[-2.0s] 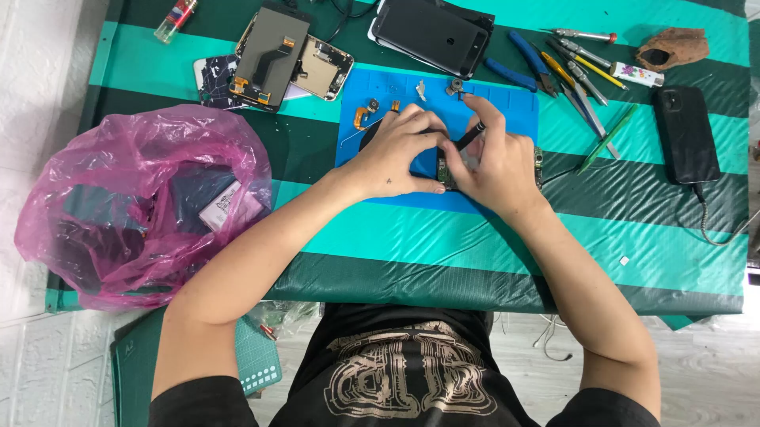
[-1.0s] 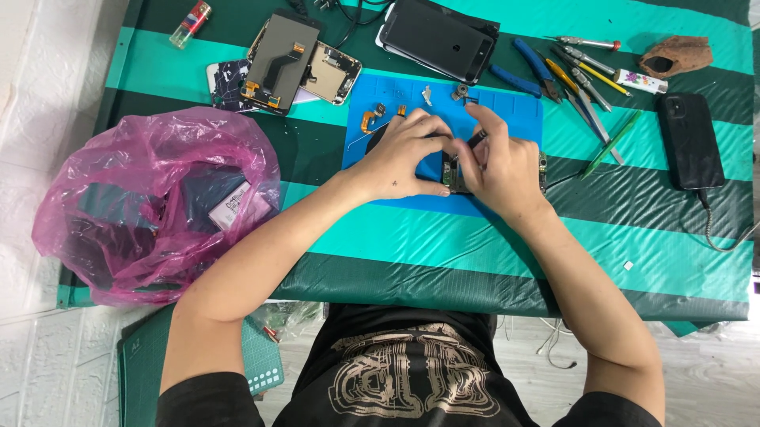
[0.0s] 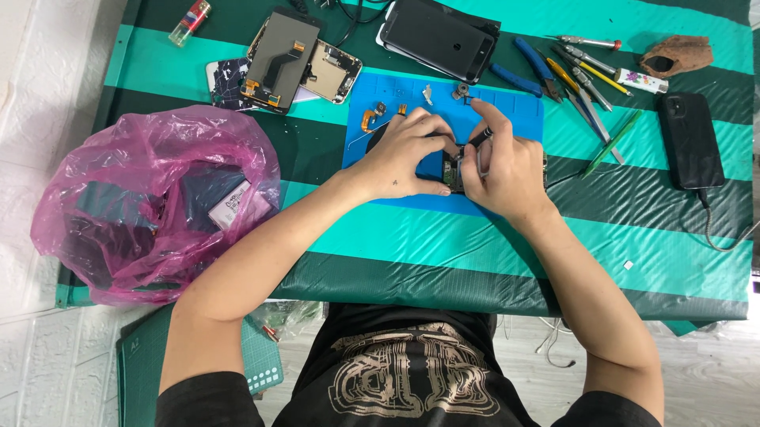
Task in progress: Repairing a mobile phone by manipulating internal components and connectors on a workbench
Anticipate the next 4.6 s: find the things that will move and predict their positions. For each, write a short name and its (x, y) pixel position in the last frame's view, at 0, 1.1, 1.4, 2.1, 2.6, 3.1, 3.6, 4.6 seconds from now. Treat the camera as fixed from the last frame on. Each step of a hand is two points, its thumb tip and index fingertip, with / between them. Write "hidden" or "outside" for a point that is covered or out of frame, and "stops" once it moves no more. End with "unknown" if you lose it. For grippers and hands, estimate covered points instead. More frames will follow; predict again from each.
black precision screwdriver: (481, 138) (481, 136) (477, 141) (473, 131) hidden hidden hidden (468, 147)
right hand: (471, 146)/(472, 103) (473, 142)/(477, 104) (469, 147)/(466, 112) (467, 134)/(452, 115) (454, 134)/(446, 99) (460, 153)/(439, 91) (462, 128)/(446, 102) (453, 142)/(442, 97)

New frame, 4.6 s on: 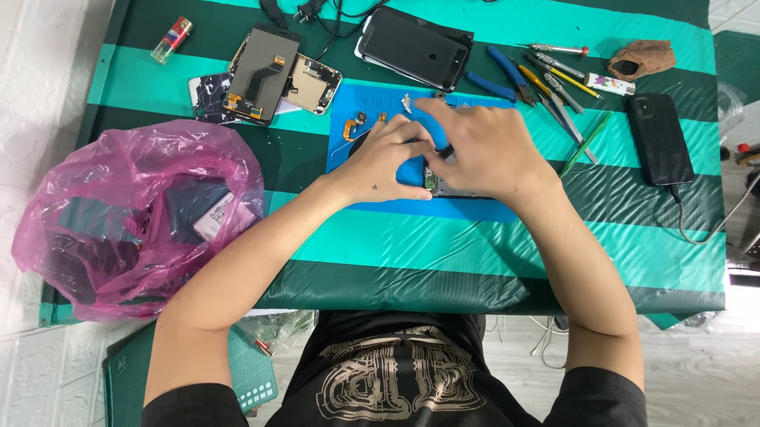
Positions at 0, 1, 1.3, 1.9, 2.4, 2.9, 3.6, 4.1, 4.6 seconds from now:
black precision screwdriver: (446, 152) (446, 153) (446, 152) (451, 148) (447, 153) (450, 147) (466, 139) (466, 138) (535, 137)
left hand: (435, 198)/(426, 162) (432, 200)/(427, 165) (432, 200)/(427, 166) (434, 198)/(428, 165) (432, 198)/(428, 164) (433, 198)/(425, 164) (438, 186)/(433, 161) (434, 168)/(432, 167) (373, 97)/(368, 94)
right hand: (432, 148)/(419, 105) (428, 161)/(409, 113) (440, 160)/(410, 125) (438, 140)/(421, 113) (438, 169)/(411, 122) (429, 147)/(417, 116) (444, 138)/(431, 101) (444, 139)/(430, 101) (496, 128)/(508, 80)

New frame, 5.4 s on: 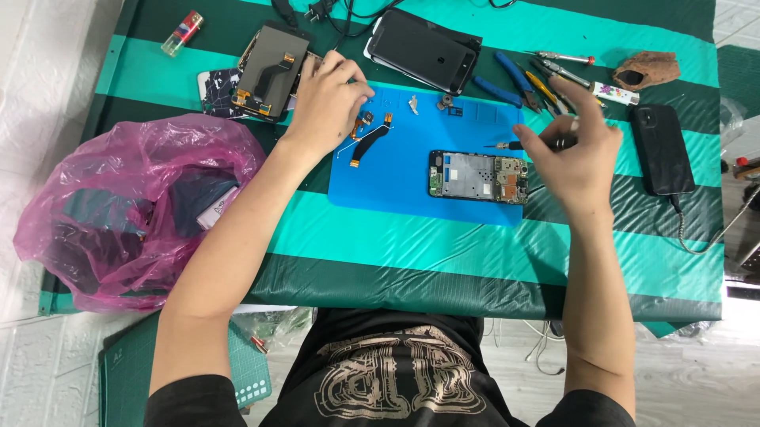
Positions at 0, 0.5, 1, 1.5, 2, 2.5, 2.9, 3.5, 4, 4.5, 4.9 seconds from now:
black precision screwdriver: (546, 142) (515, 120) (466, 128) (461, 128) (462, 128) (461, 129) (456, 126) (448, 128) stops
left hand: (370, 92)/(373, 95) (440, 205)/(448, 115) (436, 201)/(445, 113) (436, 202)/(443, 113) (436, 203)/(445, 114) (436, 203)/(444, 116) (436, 203)/(444, 116) (435, 201)/(441, 116) (439, 201)/(443, 115) stops
right hand: (520, 127)/(553, 83) (502, 118)/(546, 91) (454, 128)/(473, 102) (447, 132)/(462, 108) (446, 131)/(461, 109) (446, 131)/(460, 110) (437, 130)/(453, 104) (434, 135)/(441, 105) (444, 133)/(443, 103) (437, 133)/(446, 97) (432, 137)/(443, 99)

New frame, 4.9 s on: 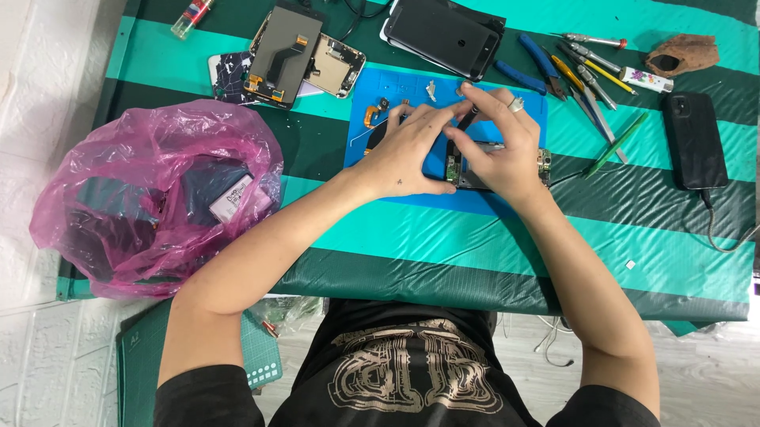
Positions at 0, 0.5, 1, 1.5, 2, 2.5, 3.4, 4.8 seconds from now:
black precision screwdriver: (468, 120) (471, 114) (469, 119) (472, 117) (471, 119) (475, 117) (476, 113) (482, 110)
left hand: (457, 196)/(465, 106) (457, 194)/(462, 104) (454, 125)/(478, 119) (447, 129)/(478, 117) (443, 137)/(477, 117) (429, 135)/(461, 119) (434, 140)/(463, 103) (452, 152)/(466, 104)
right hand: (451, 124)/(465, 84) (456, 118)/(472, 79) (471, 122)/(471, 78) (468, 120)/(472, 82) (468, 124)/(468, 87) (463, 122)/(469, 88) (461, 125)/(481, 80) (465, 121)/(494, 73)

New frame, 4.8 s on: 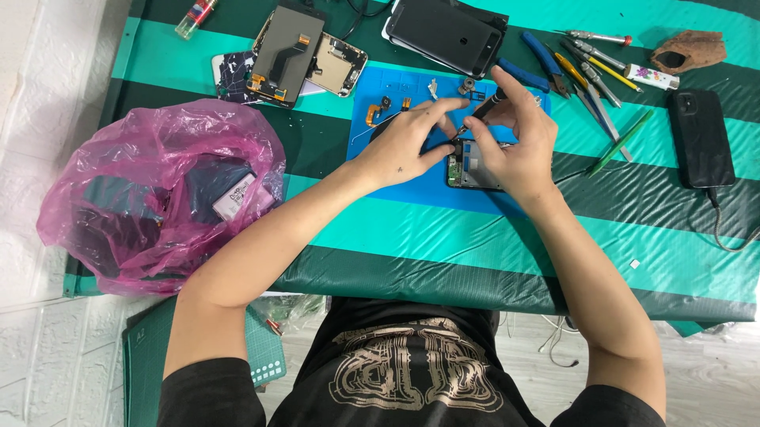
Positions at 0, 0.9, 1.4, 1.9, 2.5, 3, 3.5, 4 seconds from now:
black precision screwdriver: (484, 108) (521, 98) (519, 99) (519, 99) (497, 109) (494, 111) (499, 110) (503, 114)
left hand: (455, 150)/(468, 102) (391, 75)/(399, 24) (389, 76)/(405, 39) (395, 85)/(417, 55) (455, 190)/(468, 113) (455, 188)/(469, 116) (460, 191)/(470, 116) (461, 191)/(477, 119)
right hand: (467, 119)/(497, 71) (499, 102)/(546, 57) (497, 105)/(541, 61) (501, 104)/(537, 62) (481, 113)/(509, 70) (476, 117)/(499, 78) (483, 114)/(507, 78) (486, 117)/(514, 85)

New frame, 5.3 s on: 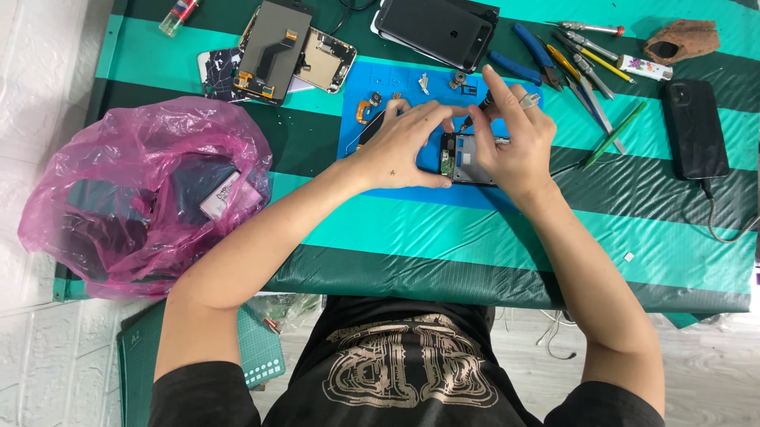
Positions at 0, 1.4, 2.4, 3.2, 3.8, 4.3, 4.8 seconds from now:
left hand: (454, 188)/(467, 114) (452, 188)/(464, 115) (450, 187)/(465, 117) (451, 189)/(460, 117) (451, 187)/(456, 129) (453, 188)/(453, 131) (450, 188)/(461, 115)
right hand: (475, 103)/(489, 70) (468, 109)/(470, 73) (461, 116)/(480, 93) (472, 108)/(483, 110) (472, 110)/(482, 107) stops

